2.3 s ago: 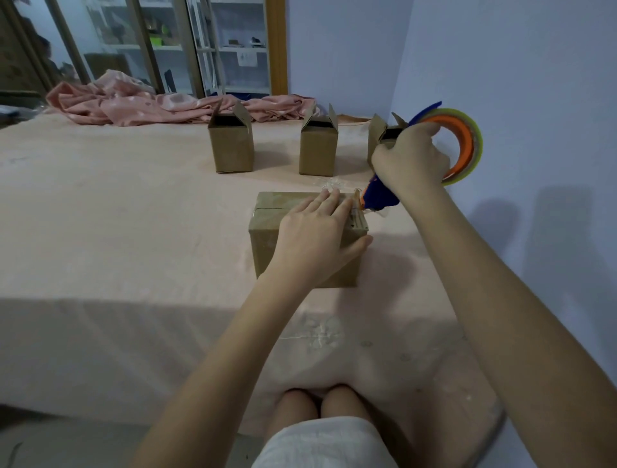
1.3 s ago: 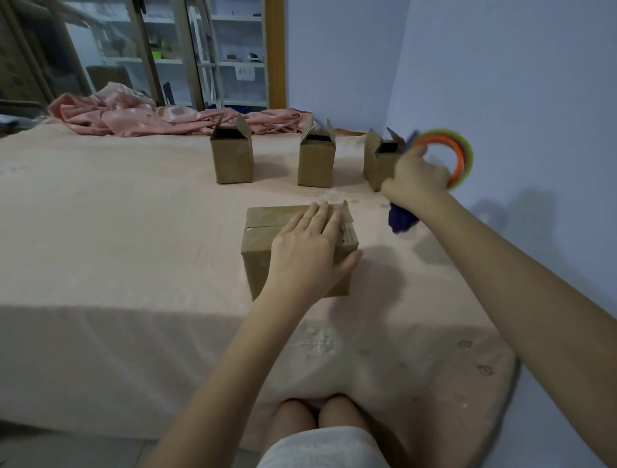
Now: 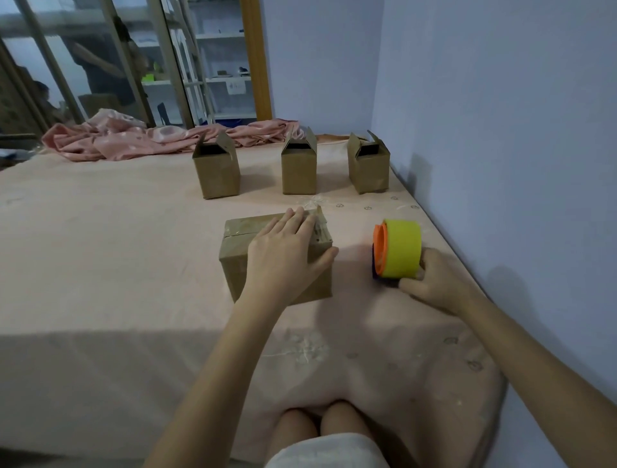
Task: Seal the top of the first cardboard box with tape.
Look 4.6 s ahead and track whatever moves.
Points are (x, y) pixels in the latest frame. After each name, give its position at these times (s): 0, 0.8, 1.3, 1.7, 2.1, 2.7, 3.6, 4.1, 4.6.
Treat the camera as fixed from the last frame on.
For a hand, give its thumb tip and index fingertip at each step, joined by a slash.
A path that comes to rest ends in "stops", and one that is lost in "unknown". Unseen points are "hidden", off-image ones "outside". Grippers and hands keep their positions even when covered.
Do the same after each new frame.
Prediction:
closed cardboard box: (276, 255) (277, 258) (277, 258) (278, 257) (280, 258) (297, 255) (327, 247) stops
blue and orange tape dispenser with yellow roll: (397, 251) (396, 256) (396, 256) (396, 256) (396, 256) (396, 256) (410, 234) (436, 218) (437, 232)
left hand: (336, 243)/(313, 204) (335, 238)/(316, 200) (337, 241)/(315, 200) (333, 256)/(312, 197) (246, 195)/(234, 164) (290, 256)/(272, 231) (336, 264)/(276, 218) (406, 282)/(362, 222) (336, 250)/(334, 228)
right hand: (396, 282)/(392, 269) (324, 226)/(318, 208) (343, 211)/(333, 203) (329, 229)/(318, 231) (335, 256)/(342, 232) (305, 264)/(331, 226) (394, 261)/(408, 244) (496, 184)/(476, 180) (436, 217)/(445, 197)

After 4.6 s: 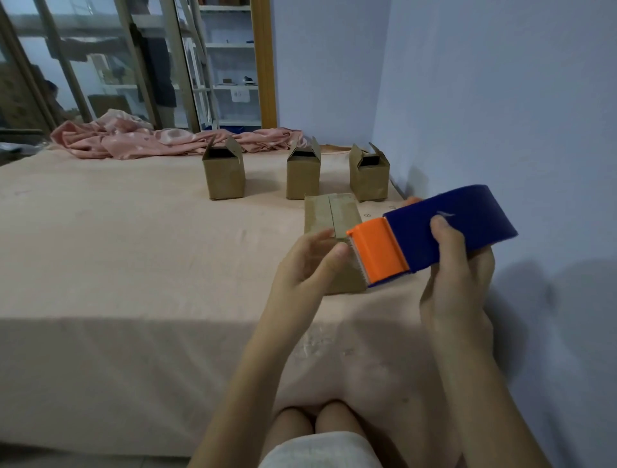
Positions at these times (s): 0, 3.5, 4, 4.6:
blue and orange tape dispenser with yellow roll: (434, 233) (440, 247) (411, 192) (391, 175)
left hand: (345, 243)/(342, 226) (312, 215)/(302, 240) (289, 213)/(285, 238) (290, 218)/(287, 241)
right hand: (433, 218)/(441, 202) (447, 218)/(472, 219) (375, 175)/(414, 160) (341, 166)/(369, 151)

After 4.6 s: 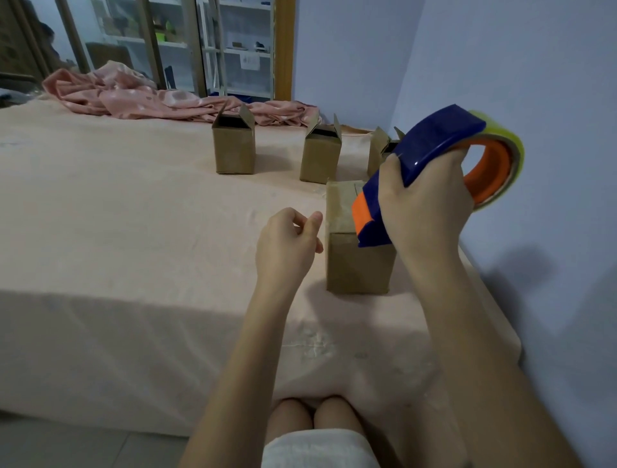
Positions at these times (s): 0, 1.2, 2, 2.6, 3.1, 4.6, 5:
closed cardboard box: (359, 238) (358, 241) (334, 239) (335, 238) (337, 237) (341, 235) (343, 234)
blue and orange tape dispenser with yellow roll: (445, 169) (437, 180) (408, 183) (420, 186) (440, 190) (449, 188) (452, 197)
left hand: (314, 205)/(309, 232) (363, 282)/(326, 235) (326, 251)/(316, 234) (321, 251)/(315, 250) (324, 250)/(316, 250) (340, 257)/(344, 247) (341, 255)/(343, 244)
right hand: (388, 151)/(422, 136) (389, 162)/(420, 147) (362, 161)/(393, 149) (385, 160)/(414, 148) (412, 165)/(441, 155) (433, 163)/(437, 162) (440, 171)/(462, 170)

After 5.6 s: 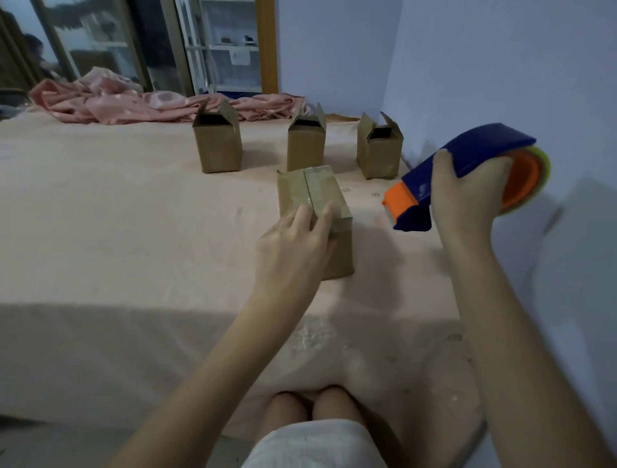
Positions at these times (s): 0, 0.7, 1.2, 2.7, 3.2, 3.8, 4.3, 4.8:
closed cardboard box: (316, 222) (319, 222) (321, 221) hidden (326, 240) stops
blue and orange tape dispenser with yellow roll: (469, 174) (439, 210) (445, 193) (422, 247) stops
right hand: (447, 145)/(473, 144) (407, 190)/(427, 189) (408, 194)/(429, 198) unknown

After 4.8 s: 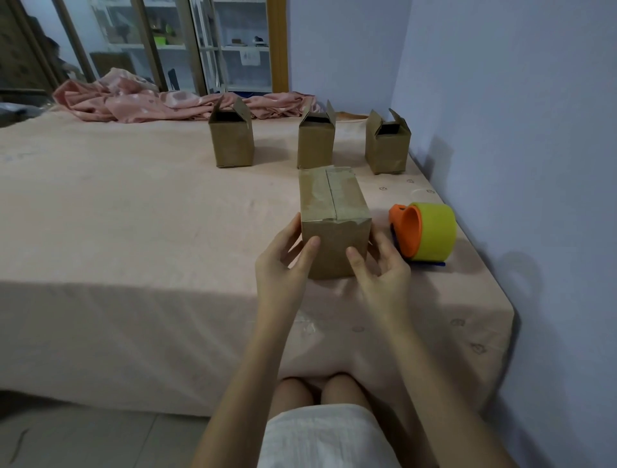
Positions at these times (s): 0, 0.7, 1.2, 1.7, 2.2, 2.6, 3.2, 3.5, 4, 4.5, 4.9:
closed cardboard box: (335, 223) (338, 223) (340, 222) (339, 222) (338, 222) (332, 225) (324, 199) (355, 214) (361, 231) (355, 228) (354, 224)
left hand: (313, 238)/(297, 212) (329, 204)/(312, 208) (347, 222)/(325, 202) (335, 230)/(319, 213) (311, 216)/(320, 206) (274, 242)/(275, 218) (266, 185)/(275, 185) (328, 161)/(333, 169) (352, 179)/(362, 168) (340, 192)/(352, 182) (356, 228)/(360, 204)
right hand: (351, 245)/(363, 219) (361, 212)/(351, 203) (352, 220)/(360, 196) (354, 225)/(354, 206) (365, 209)/(356, 206) (385, 168)/(377, 162) (371, 227)/(366, 193) (328, 301)/(334, 251) (410, 240)/(399, 224) (369, 217)/(358, 195) (364, 220)/(358, 197)

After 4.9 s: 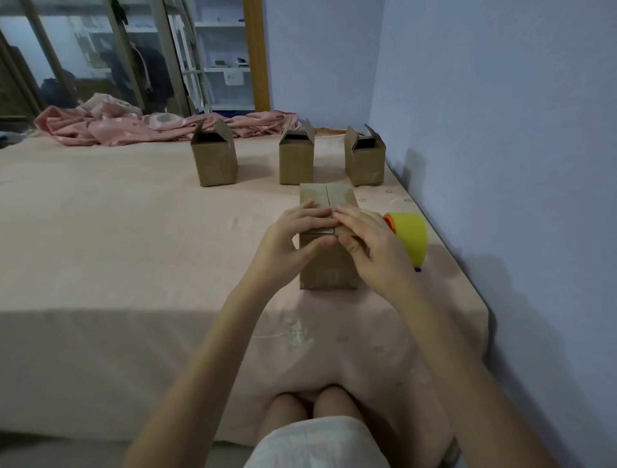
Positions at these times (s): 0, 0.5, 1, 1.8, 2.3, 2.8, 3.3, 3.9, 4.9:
blue and orange tape dispenser with yellow roll: (402, 240) (402, 240) (420, 212) (424, 225) (425, 220) (413, 227) (409, 225) (402, 217) (409, 160)
left hand: (332, 239)/(335, 216) (329, 239)/(332, 218) (336, 242)/(320, 191) (408, 283)/(379, 197) (366, 226)/(339, 177) (325, 226)/(349, 243) (336, 229)/(352, 245) (319, 217)/(316, 225) (274, 216)/(271, 232)
right hand: (340, 231)/(333, 210) (398, 274)/(433, 234) (400, 234)/(413, 225) (482, 187)/(461, 188) (410, 214)/(432, 189) (417, 213)/(433, 202) (417, 211)/(428, 203) (422, 194)/(434, 200) (364, 143)/(389, 135)

